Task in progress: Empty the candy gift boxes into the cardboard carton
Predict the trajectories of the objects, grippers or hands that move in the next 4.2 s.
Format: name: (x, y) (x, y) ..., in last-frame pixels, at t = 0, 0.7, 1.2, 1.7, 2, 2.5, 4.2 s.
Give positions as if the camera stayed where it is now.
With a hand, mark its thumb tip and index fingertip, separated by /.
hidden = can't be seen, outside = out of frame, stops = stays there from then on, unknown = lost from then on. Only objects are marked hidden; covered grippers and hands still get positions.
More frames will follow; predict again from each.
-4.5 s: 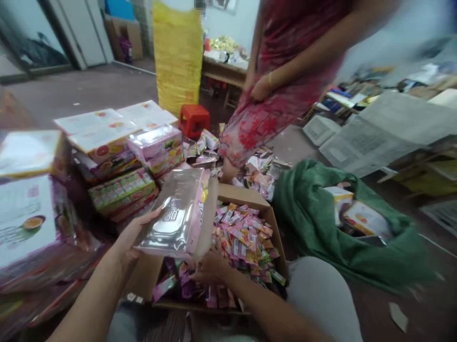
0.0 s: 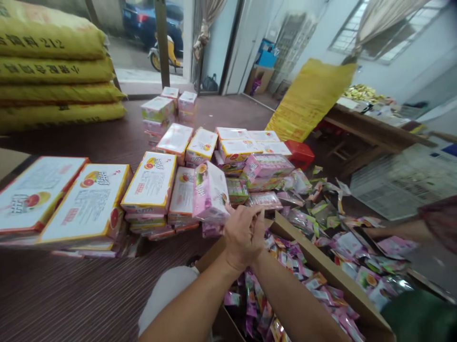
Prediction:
pink passion fruit candy box: (211, 193) (291, 286) (291, 289) (294, 291) (300, 296) (334, 327) (289, 316)
left hand: (259, 214)/(265, 208) (296, 268)/(300, 266) (298, 275)/(292, 269) (307, 282)/(303, 275) (323, 283)/(314, 280) (338, 306)/(323, 281) (332, 306)/(314, 289)

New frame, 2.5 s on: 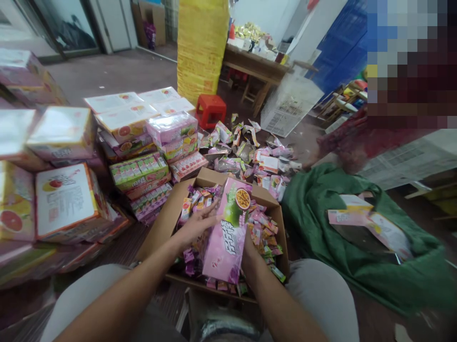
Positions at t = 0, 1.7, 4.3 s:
pink passion fruit candy box: (228, 231) (214, 241) (230, 228)
left hand: (224, 217)/(224, 204) (228, 218)/(223, 213) (211, 201)/(211, 189)

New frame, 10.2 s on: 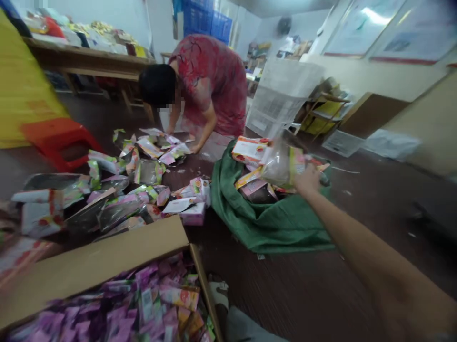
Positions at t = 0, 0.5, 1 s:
right hand: (293, 169)/(308, 168) (137, 297)/(143, 256) outside/(106, 316)

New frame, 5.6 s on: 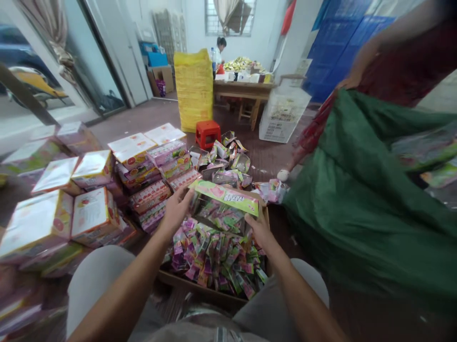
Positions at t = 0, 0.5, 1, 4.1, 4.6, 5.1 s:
green candy gift box: (224, 203) (224, 199) (225, 201) (371, 205) stops
orange grapefruit candy box: (95, 214) (95, 214) (95, 214) (106, 195) (149, 183) (208, 236)
right hand: (243, 210)/(249, 195) (256, 206)/(249, 196) (251, 204)/(251, 193) (198, 224)/(211, 215) (190, 229)/(198, 221) (228, 217)/(223, 213)

